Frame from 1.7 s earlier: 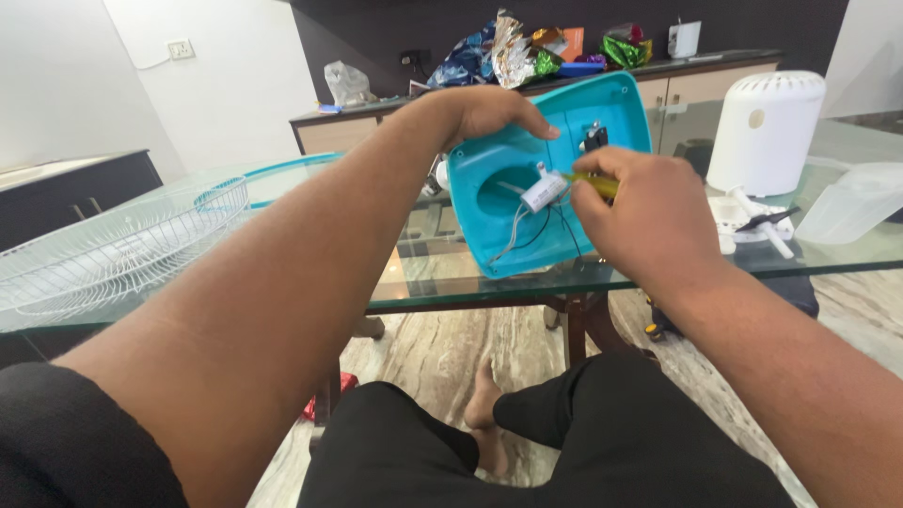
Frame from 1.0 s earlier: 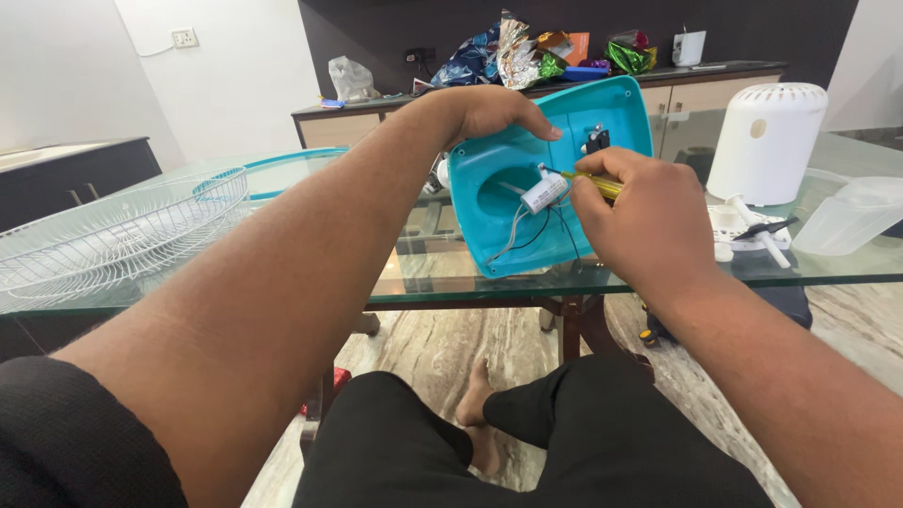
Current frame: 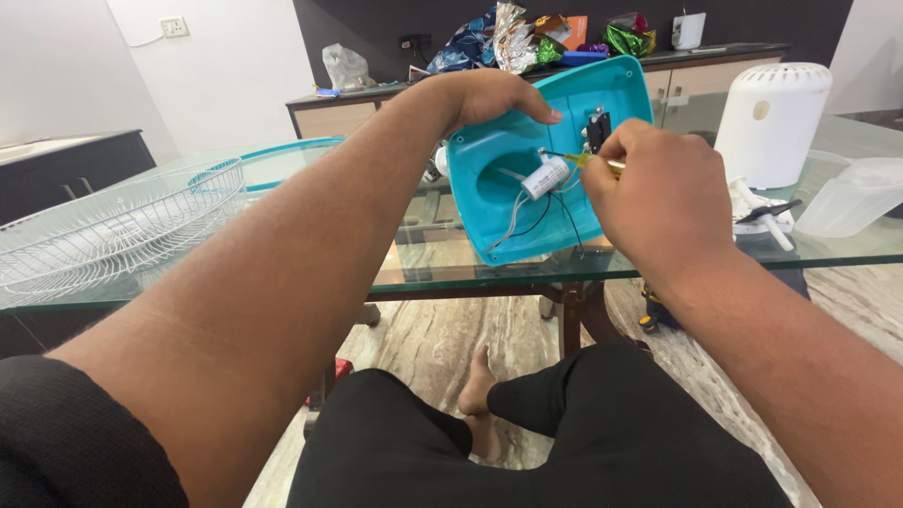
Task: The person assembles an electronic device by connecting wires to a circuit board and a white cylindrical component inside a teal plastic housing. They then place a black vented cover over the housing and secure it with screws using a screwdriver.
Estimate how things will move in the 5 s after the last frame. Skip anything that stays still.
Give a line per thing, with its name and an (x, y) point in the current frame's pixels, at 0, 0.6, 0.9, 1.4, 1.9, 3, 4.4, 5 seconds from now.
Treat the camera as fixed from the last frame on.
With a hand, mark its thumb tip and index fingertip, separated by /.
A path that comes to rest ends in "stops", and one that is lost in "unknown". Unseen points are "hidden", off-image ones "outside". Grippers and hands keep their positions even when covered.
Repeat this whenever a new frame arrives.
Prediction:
yellow-handled screwdriver: (588, 161) (582, 171) (588, 163) (586, 157) (585, 155) (581, 156) (556, 156) hidden
left hand: (556, 124)/(546, 122) (555, 123)/(547, 121) (555, 121)/(549, 124) (558, 123)/(549, 119) (556, 121)/(548, 119) (555, 125)/(548, 123) (548, 124)/(543, 113) (527, 135)/(535, 125)
right hand: (586, 160)/(607, 167) (578, 176)/(602, 157) (577, 160)/(595, 171) (575, 164)/(587, 148) (570, 159)/(593, 140) (563, 160)/(578, 156) (569, 158)/(572, 162) (580, 188)/(578, 187)

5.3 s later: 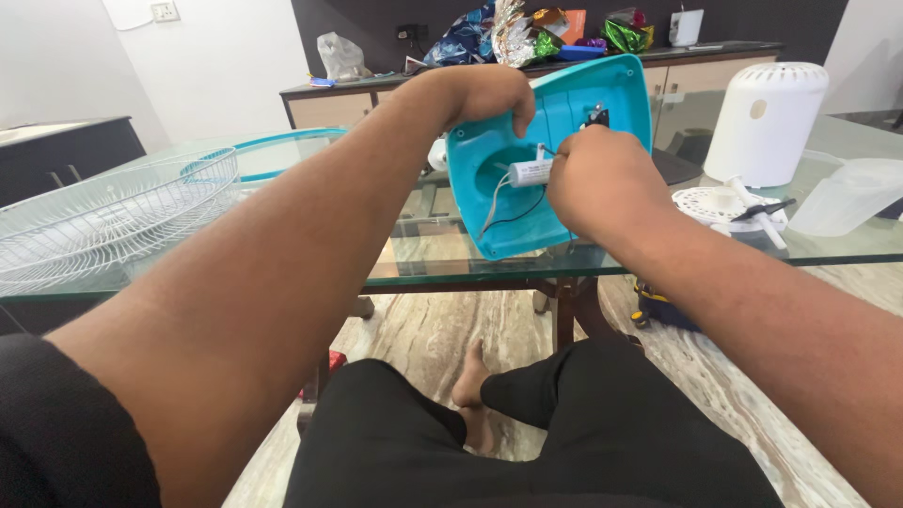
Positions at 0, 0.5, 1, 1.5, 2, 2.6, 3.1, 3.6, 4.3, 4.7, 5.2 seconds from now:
teal plastic fan base housing: (545, 157) (544, 158) (548, 158) (551, 159) (507, 161) (512, 164) (492, 171) (511, 166) (486, 167) stops
yellow-handled screwdriver: hidden hidden hidden hidden (646, 207) (610, 212) hidden hidden (621, 229) stops
black vented cover: (672, 167) (672, 167) (672, 167) (672, 167) (672, 167) (672, 167) (672, 167) (672, 167) (599, 180) (585, 181) (626, 147)
white cylindrical capacitor: (532, 172) (531, 176) (533, 176) (472, 183) stops
left hand: (523, 126)/(526, 134) (517, 125)/(518, 135) (516, 131)/(518, 136) (518, 123)/(517, 134) (466, 129)/(471, 125) (428, 125)/(427, 128) (406, 159)/(421, 178) (416, 162)/(420, 188) (392, 160)/(400, 189) stops
right hand: (569, 167)/(566, 179) (568, 186)/(572, 185) (563, 176)/(570, 188) (603, 182)/(594, 194) (646, 214)/(649, 204) (610, 212)/(629, 206) (589, 208)/(626, 196) (577, 220)/(611, 194) (603, 181)/(638, 173) (608, 192)/(621, 186) (643, 103)/(642, 92)

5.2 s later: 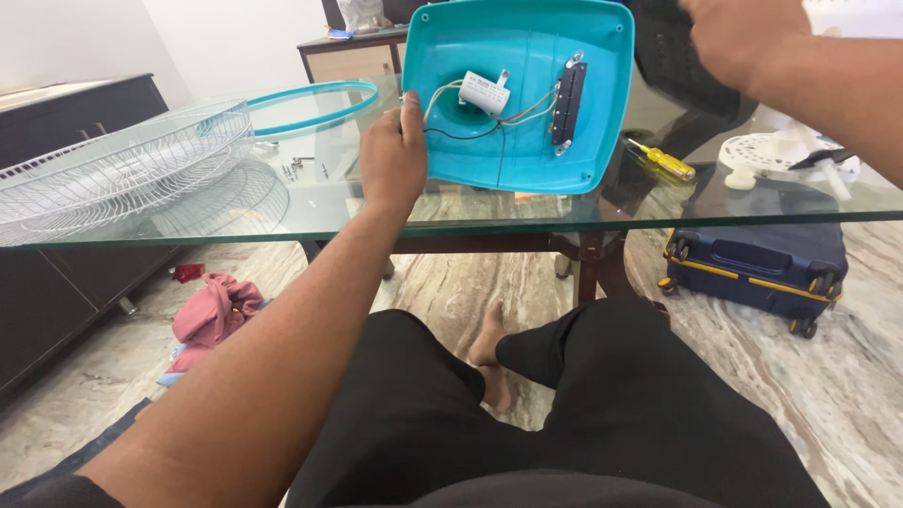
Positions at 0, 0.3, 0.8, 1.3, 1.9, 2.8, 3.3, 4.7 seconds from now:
teal plastic fan base housing: (515, 95) (516, 94) (532, 113) (532, 113) (532, 113) (532, 113) (532, 113) hidden
black vented cover: (687, 63) (701, 34) (839, 58) (789, 131) (627, 255) (571, 218) (519, 147) (534, 110)
left hand: (411, 96)/(420, 135) (410, 96)/(418, 136) (486, 175)/(439, 135) (590, 165)/(571, 120) (459, 247)/(440, 212) (433, 202)/(419, 183) (428, 123)/(406, 91) (445, 101)/(405, 65)
right hand: (697, 33)/(696, 22) outside (863, 49)/(826, 48) (901, 38)/(756, 79) (659, 231)/(662, 223) (630, 175)/(645, 153) (603, 113)/(626, 78) (579, 116)/(615, 90)

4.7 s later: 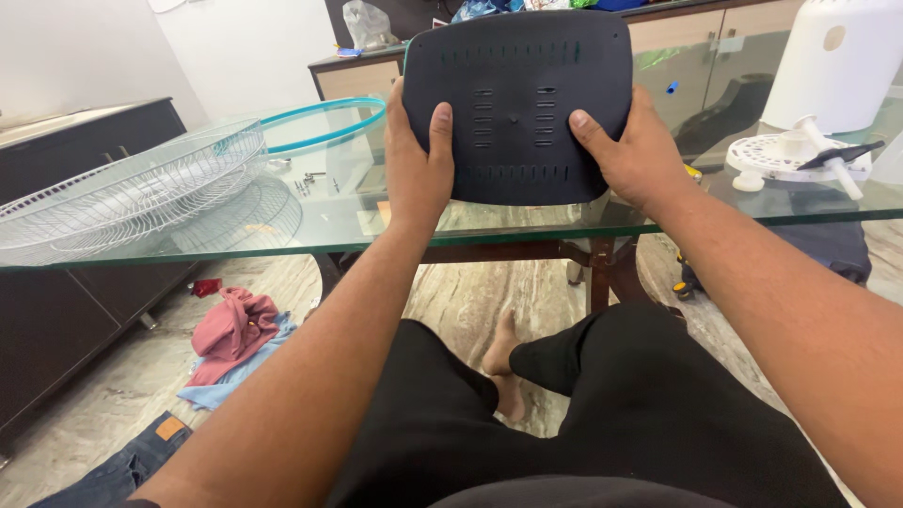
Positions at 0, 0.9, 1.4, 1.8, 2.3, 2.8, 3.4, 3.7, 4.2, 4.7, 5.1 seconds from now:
black vented cover: (515, 111) (518, 107) (518, 109) (519, 111) (528, 105) (524, 111) (522, 117) (516, 116) (520, 111) (524, 112) (533, 102)
left hand: (441, 108)/(402, 76) (439, 93)/(432, 111) (441, 93)/(433, 119) (446, 88)/(431, 110) (453, 56)/(423, 44) (449, 45)/(435, 36) (441, 58)/(436, 76) (432, 62)/(434, 76) (437, 54)/(433, 92) (441, 71)/(433, 101) (454, 101)/(453, 143)
right hand: (573, 117)/(610, 90) (592, 86)/(595, 106) (596, 81)/(608, 97) (612, 76)/(613, 115) (624, 73)/(615, 121) (622, 75)/(617, 124) (619, 71)/(622, 132) (615, 76)/(607, 115) (614, 48)/(620, 74) (620, 22)/(621, 48) (633, 39)/(628, 66)

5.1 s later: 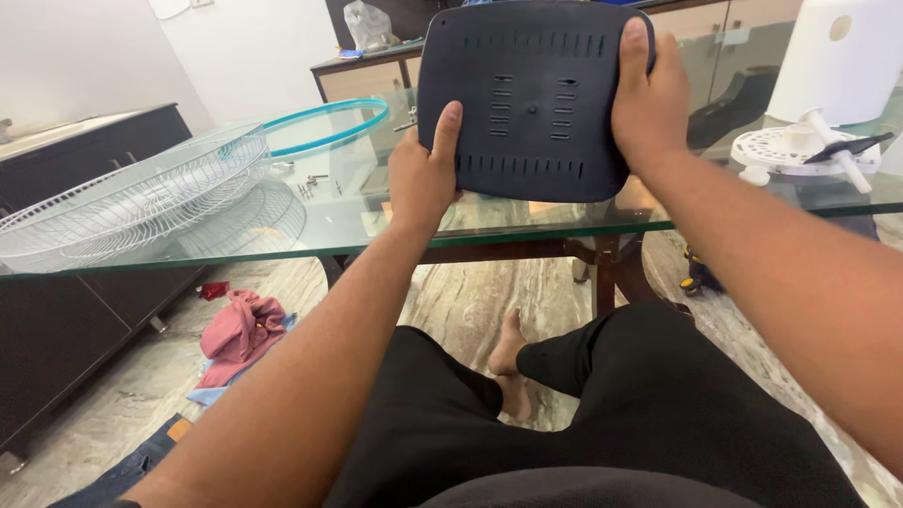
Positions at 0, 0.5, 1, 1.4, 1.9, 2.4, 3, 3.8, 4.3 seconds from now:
black vented cover: (533, 103) (471, 66) (485, 62) (500, 52) (503, 50) (499, 54) (503, 63) (521, 93) (518, 103)
left hand: (453, 104)/(453, 146) (391, 99)/(433, 133) (424, 102)/(448, 131) (464, 126)/(468, 135) (463, 150)/(460, 132) (443, 122)/(457, 135) (441, 126)/(455, 138) (458, 86)/(412, 35) (425, 36)/(436, 24)
right hand: (634, 37)/(629, 64) (536, 121)/(546, 118) (543, 110)/(539, 118) (553, 105)/(546, 119) (556, 106)/(547, 121) (554, 109)/(547, 125) (555, 108)/(552, 131) (571, 94)/(585, 91) (566, 101)/(575, 91)

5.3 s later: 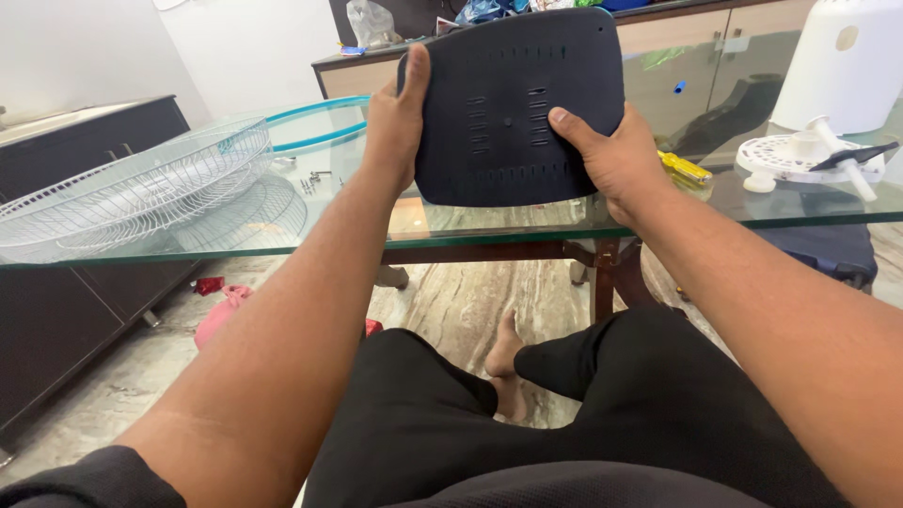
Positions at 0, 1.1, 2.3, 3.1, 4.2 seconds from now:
black vented cover: (511, 113) (510, 111) (515, 113) (514, 113) (535, 111)
left hand: (420, 49)/(444, 72) (439, 66)/(445, 78) (331, 172)/(332, 158) (328, 185)/(342, 177) (548, 48)/(548, 47)

